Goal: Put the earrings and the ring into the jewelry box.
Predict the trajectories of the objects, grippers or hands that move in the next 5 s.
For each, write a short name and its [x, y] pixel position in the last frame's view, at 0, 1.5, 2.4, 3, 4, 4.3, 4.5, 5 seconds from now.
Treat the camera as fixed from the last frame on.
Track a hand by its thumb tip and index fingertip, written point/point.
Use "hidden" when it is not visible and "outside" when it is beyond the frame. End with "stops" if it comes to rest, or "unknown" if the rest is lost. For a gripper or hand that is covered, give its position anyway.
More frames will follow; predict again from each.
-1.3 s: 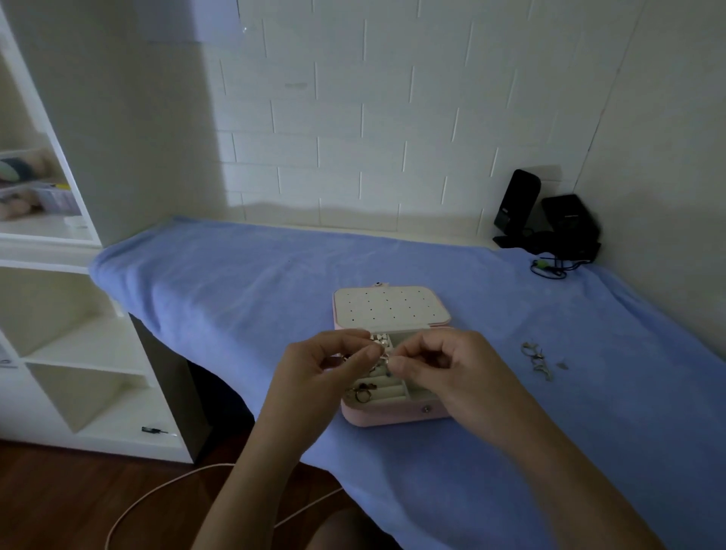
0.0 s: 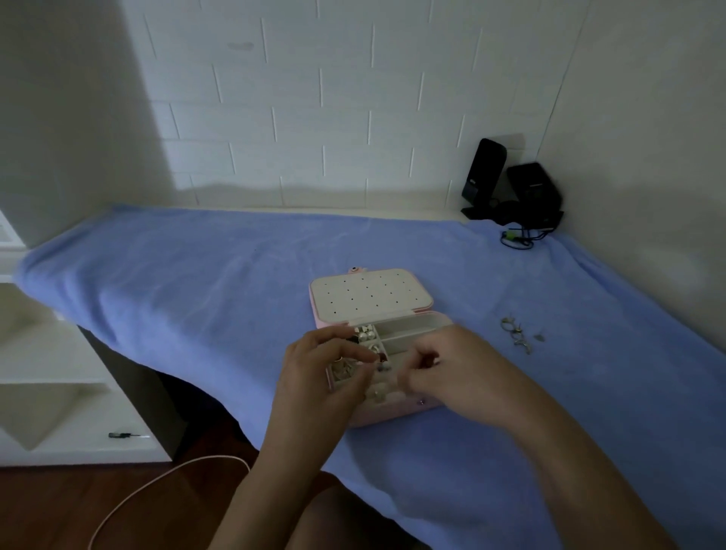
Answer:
small silver ring: hidden [398, 372] [390, 390] [385, 385] hidden hidden hidden hidden
ring with small dark ornament: [539, 337] hidden hidden hidden hidden [502, 322] [496, 319] [482, 286]
left hand: [370, 367]/[378, 362] [385, 384]/[380, 342] [380, 397]/[375, 347] [380, 388]/[375, 344] [365, 334]/[367, 329] [374, 334]/[371, 328] [367, 333]/[370, 330] [405, 320]/[411, 314]
right hand: [392, 376]/[407, 389] [394, 368]/[401, 374] [390, 383]/[394, 387] [385, 386]/[379, 385] [521, 330]/[511, 317] [500, 328]/[506, 326] [496, 321]/[508, 325] [485, 288]/[485, 292]

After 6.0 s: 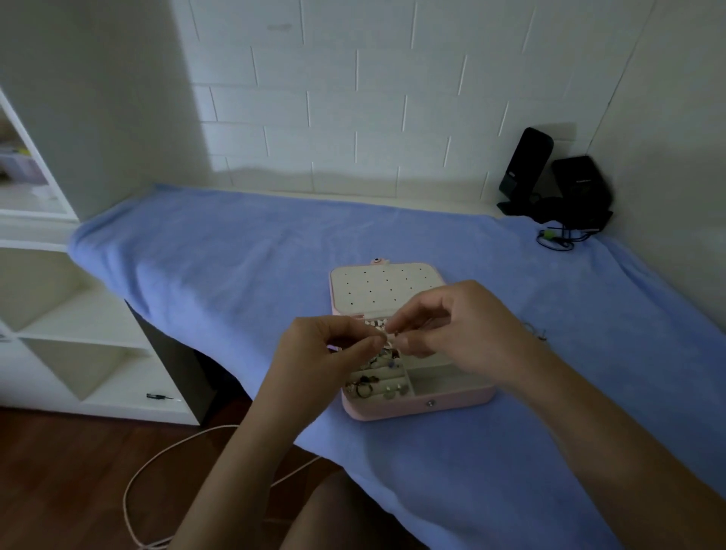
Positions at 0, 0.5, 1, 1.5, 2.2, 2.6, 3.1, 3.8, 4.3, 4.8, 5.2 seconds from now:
ring with small dark ornament: [388, 338] [390, 367] [393, 374] [392, 374] [363, 365] hidden hidden hidden hidden hidden hidden
left hand: [382, 339]/[387, 341] [384, 367]/[390, 360] [383, 370]/[389, 361] [383, 367]/[391, 359] [354, 349]/[361, 344] [361, 361]/[362, 359] [360, 366]/[364, 362] [373, 368]/[376, 365] [386, 367]/[394, 360] [384, 373]/[401, 376] [384, 373]/[392, 377]
right hand: [395, 342]/[386, 330] [395, 373]/[386, 366] [395, 379]/[390, 375] [390, 374]/[400, 371] [369, 367]/[360, 366] [368, 379]/[355, 379] [372, 366]/[372, 369] [389, 353]/[395, 353] [441, 339]/[460, 345] [455, 340]/[465, 351] [472, 330]/[489, 350]

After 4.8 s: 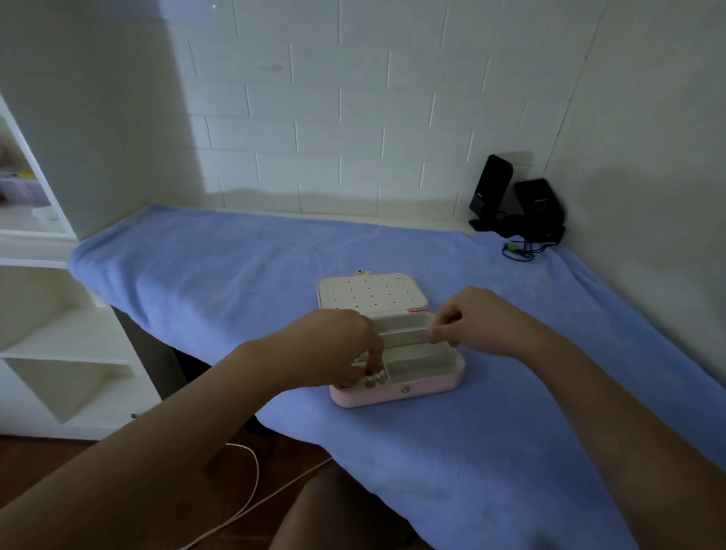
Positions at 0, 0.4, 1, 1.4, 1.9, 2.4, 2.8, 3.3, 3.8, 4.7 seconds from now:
thin gold ring: [488, 325] [488, 325] [488, 325] [488, 325] [480, 332] [430, 310] [389, 321] [397, 319] stops
left hand: [366, 364]/[381, 367] [366, 364]/[372, 367] [375, 359]/[384, 363] [382, 360]/[391, 362] [352, 331]/[363, 329] [372, 333]/[377, 323] [392, 326]/[390, 314] [369, 311]/[375, 303] [372, 327]/[379, 324] [369, 328]/[380, 327]
right hand: [426, 334]/[435, 345] [440, 326]/[455, 342] [492, 314]/[497, 322] [506, 320]/[498, 321] [481, 335]/[476, 330] [430, 316]/[432, 307] [390, 329]/[396, 316] [396, 320]/[392, 314] [413, 311]/[406, 306] [497, 343]/[487, 337]

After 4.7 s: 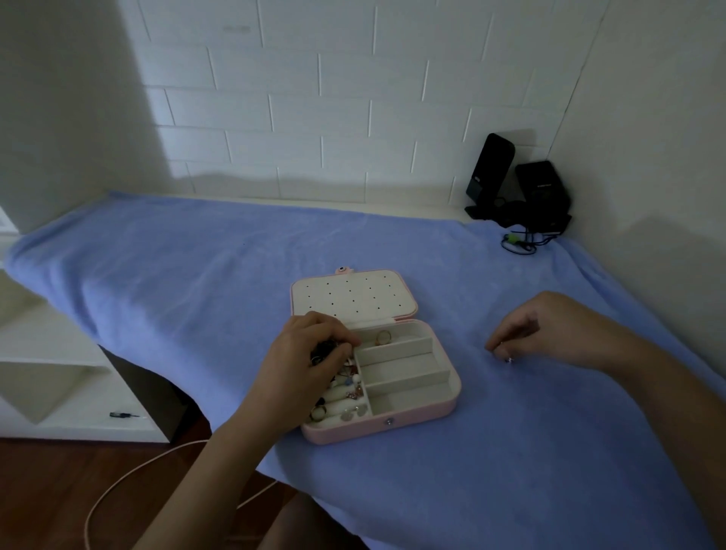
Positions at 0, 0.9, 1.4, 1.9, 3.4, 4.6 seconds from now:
ring with black stone: [499, 354] [437, 310] [360, 341] [353, 327] [331, 338] [325, 401]
left hand: [349, 343]/[361, 343] [348, 329]/[355, 320] [361, 354]/[364, 338] [363, 335]/[363, 326] [330, 335]/[341, 343] [299, 355]/[315, 353]
right hand: [497, 358]/[486, 352] [442, 312]/[439, 298] [366, 352]/[361, 330] [360, 351]/[356, 317] [330, 339]/[319, 314] [319, 395]/[328, 392]

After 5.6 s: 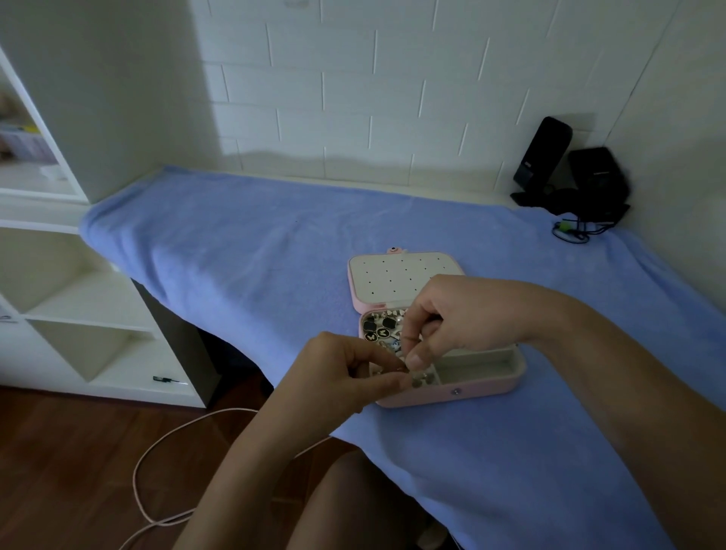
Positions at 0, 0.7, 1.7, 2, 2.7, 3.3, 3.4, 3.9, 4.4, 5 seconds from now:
silver openwork ring: hidden hidden hidden [515, 345] [534, 349] [488, 378] [473, 376] [395, 341] [405, 312] [423, 321]
left hand: [413, 372]/[411, 372] [411, 367]/[410, 380] [414, 372]/[409, 368] [421, 363]/[407, 369] [401, 347]/[408, 352] [497, 389]/[483, 371] [480, 387]/[469, 377] [391, 338]/[387, 353] [406, 304]/[396, 318] [411, 349]/[414, 329]
right hand: [400, 363]/[406, 361] [398, 366]/[398, 364] [437, 313]/[442, 316] [539, 312]/[510, 316] [540, 346]/[529, 347] [482, 376]/[496, 374] [471, 374]/[479, 376] [402, 351]/[393, 310] [399, 322]/[392, 300] [417, 327]/[409, 318]

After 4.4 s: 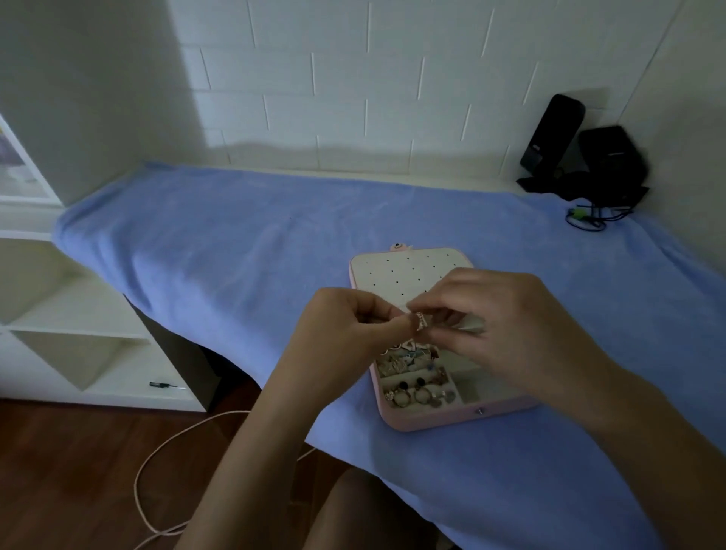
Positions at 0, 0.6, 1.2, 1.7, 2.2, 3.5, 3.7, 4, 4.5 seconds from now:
silver openwork ring: [420, 322] [440, 332] [429, 364] [423, 369] [423, 373] hidden hidden hidden hidden
left hand: [421, 314]/[410, 331] [427, 365]/[430, 342] [428, 389]/[427, 376] [426, 389]/[419, 357] [430, 392]/[427, 364] [419, 378]/[427, 343] [418, 377]/[426, 344] [418, 378]/[423, 344] [427, 334]/[419, 324]
right hand: [415, 336]/[404, 310] [436, 342]/[424, 328] [419, 384]/[413, 374] [406, 368]/[403, 350] [405, 371]/[397, 356] [416, 377]/[417, 375] [421, 371]/[431, 382] [437, 351]/[433, 350] [499, 309]/[491, 300]

